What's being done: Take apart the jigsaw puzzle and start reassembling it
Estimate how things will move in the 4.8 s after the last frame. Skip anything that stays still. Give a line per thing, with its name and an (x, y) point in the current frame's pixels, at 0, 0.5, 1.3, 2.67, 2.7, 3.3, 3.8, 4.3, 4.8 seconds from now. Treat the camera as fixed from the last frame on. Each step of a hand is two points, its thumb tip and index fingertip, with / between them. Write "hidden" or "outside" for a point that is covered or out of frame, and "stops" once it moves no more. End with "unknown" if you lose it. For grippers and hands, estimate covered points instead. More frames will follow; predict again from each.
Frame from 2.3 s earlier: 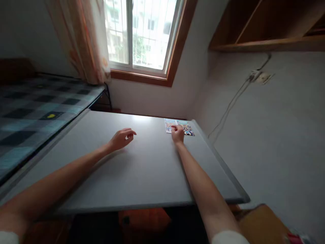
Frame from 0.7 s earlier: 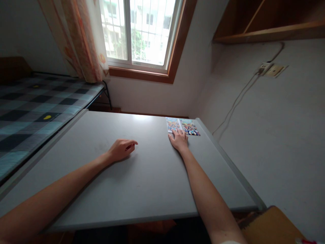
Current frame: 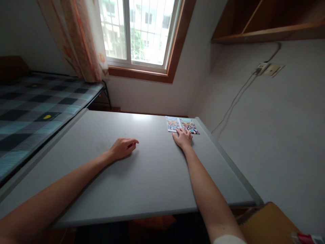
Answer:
colorful cartoon jigsaw puzzle: (189, 125) (188, 126) (190, 130) (189, 133) (190, 132) (153, 132) (141, 146) (140, 148) (140, 148)
left hand: (134, 144)/(138, 145) (134, 145)/(138, 145) (134, 145)/(137, 145) (133, 144)/(137, 145) (133, 144)/(137, 145) (135, 135)/(132, 126) (137, 138)/(137, 134) (135, 136)/(136, 138) (135, 136)/(136, 139)
right hand: (173, 134)/(175, 130) (182, 132)/(186, 129) (183, 134)/(194, 131) (198, 132)/(202, 127) (198, 132)/(202, 127) (161, 130)/(164, 125) (149, 136)/(149, 136) (148, 137)/(148, 139) (147, 139)/(148, 140)

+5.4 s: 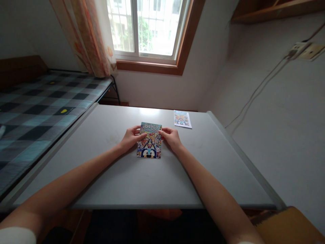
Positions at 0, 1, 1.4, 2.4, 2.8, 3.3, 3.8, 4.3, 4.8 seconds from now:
colorful cartoon jigsaw puzzle: (150, 140) (151, 141) (151, 141) (153, 143) (153, 144) (158, 146) stops
left hand: (148, 134)/(146, 129) (148, 136)/(146, 129) (148, 136)/(146, 129) (159, 130)/(158, 130) (159, 129)/(157, 131) stops

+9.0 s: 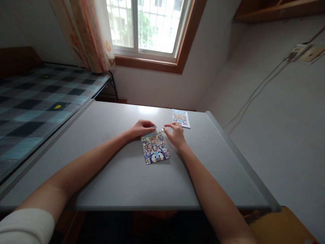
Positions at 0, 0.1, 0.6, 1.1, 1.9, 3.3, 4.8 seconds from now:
right hand: (164, 128)/(164, 127) (160, 129)/(160, 128) (161, 128)/(161, 130) stops

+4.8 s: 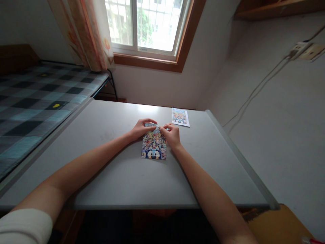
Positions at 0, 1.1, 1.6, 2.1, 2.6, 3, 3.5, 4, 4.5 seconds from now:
right hand: (160, 127)/(160, 130) (160, 127)/(160, 130) (158, 129)/(157, 132) (160, 128)/(159, 132) (167, 125)/(168, 128) (160, 127)/(160, 129) stops

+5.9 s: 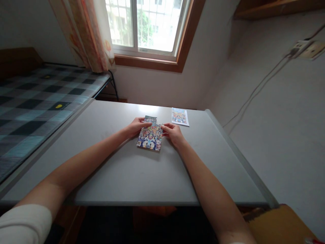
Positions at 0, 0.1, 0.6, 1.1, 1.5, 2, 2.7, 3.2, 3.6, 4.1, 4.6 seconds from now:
colorful cartoon jigsaw puzzle: (150, 134) (150, 134) (151, 134) (152, 136) (149, 143) stops
small teal jigsaw section: hidden hidden hidden hidden (149, 119) (154, 125) (153, 125) stops
left hand: (153, 125)/(153, 123) (153, 125)/(153, 122) (155, 125)/(152, 121) (153, 125)/(152, 123) (150, 118)/(152, 119) (157, 128)/(156, 126) (157, 126)/(153, 130) (157, 128)/(155, 131) (157, 131)/(155, 129) (157, 130)/(157, 128) (157, 126)/(148, 131)

